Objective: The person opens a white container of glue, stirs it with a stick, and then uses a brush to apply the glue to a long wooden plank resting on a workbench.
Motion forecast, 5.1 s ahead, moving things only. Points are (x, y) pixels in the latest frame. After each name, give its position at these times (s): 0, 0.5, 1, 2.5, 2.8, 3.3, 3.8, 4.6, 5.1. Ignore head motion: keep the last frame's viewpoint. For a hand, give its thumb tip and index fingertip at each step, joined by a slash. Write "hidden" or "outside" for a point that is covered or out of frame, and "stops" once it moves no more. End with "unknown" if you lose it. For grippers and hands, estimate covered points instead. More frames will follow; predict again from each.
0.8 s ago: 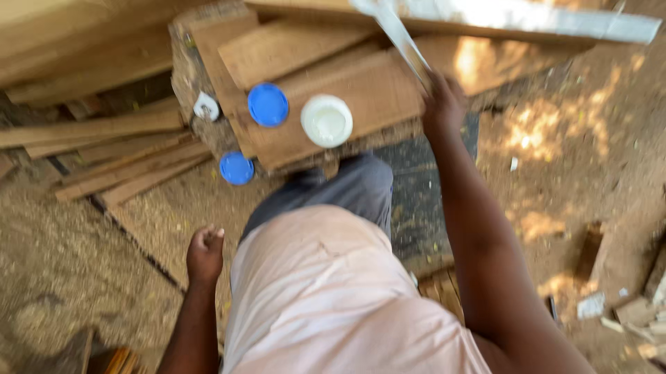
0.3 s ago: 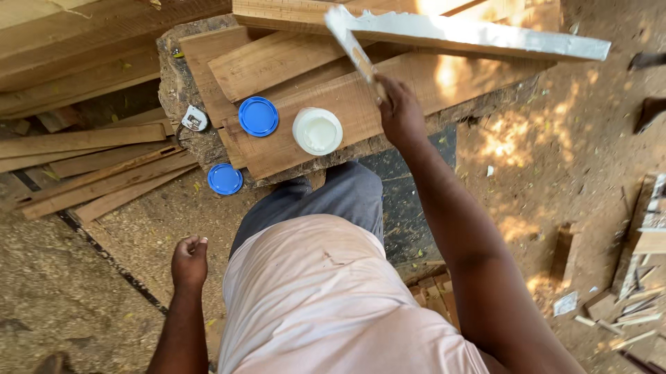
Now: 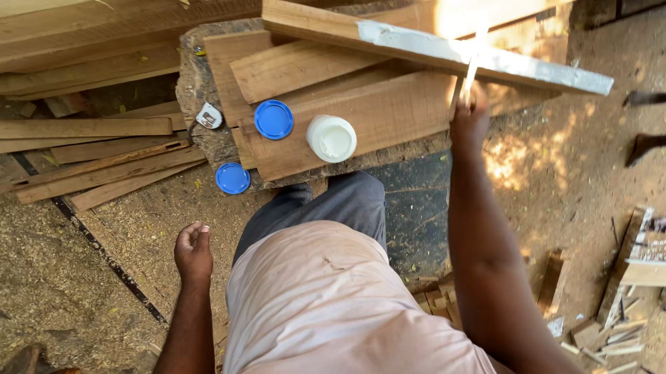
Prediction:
flat wooden glue spreader stick: (471, 68) (422, 65) (607, 127) (387, 154) (360, 145) (402, 181) (465, 89) (451, 102) (420, 79)
long wooden plank with white glue-coated edge: (437, 51) (437, 51) (459, 54) (544, 67) stops
left hand: (206, 227)/(200, 222) (266, 90)/(242, 61) (292, 51)/(278, 17) (267, 185)/(259, 171) (298, 186)/(293, 168) (268, 188)/(262, 174) (231, 204)/(222, 195) (226, 227)/(213, 220) (223, 222)/(209, 215)
right hand: (452, 96)/(460, 79) (438, 108)/(436, 89) (586, 146)/(590, 139) (414, 175)/(411, 163) (384, 157)/(386, 158) (430, 201)/(422, 192) (467, 131)/(471, 116) (455, 140)/(463, 123) (431, 124)/(432, 105)

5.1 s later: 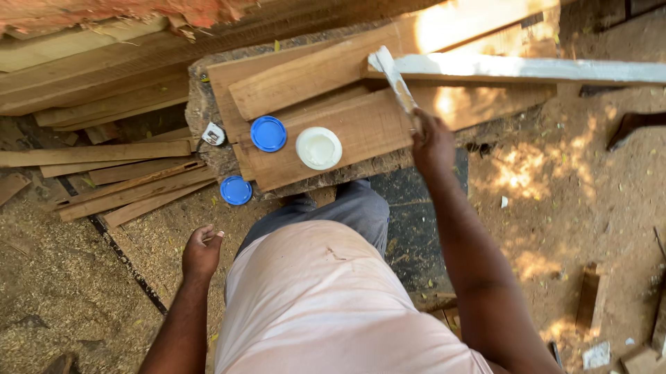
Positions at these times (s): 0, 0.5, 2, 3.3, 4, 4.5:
flat wooden glue spreader stick: (401, 91) (362, 98) (609, 87) (419, 272) (369, 203) (353, 188)
left hand: (222, 234)/(211, 228) (220, 248)/(210, 243) (276, 216)/(258, 212) (251, 230)/(243, 239) (230, 253)/(232, 258) (253, 247)/(249, 244)
right hand: (415, 133)/(415, 115) (385, 132)/(387, 113) (585, 112)/(599, 103) (419, 274)/(417, 267) (378, 234)/(379, 213) (376, 200)/(371, 177)

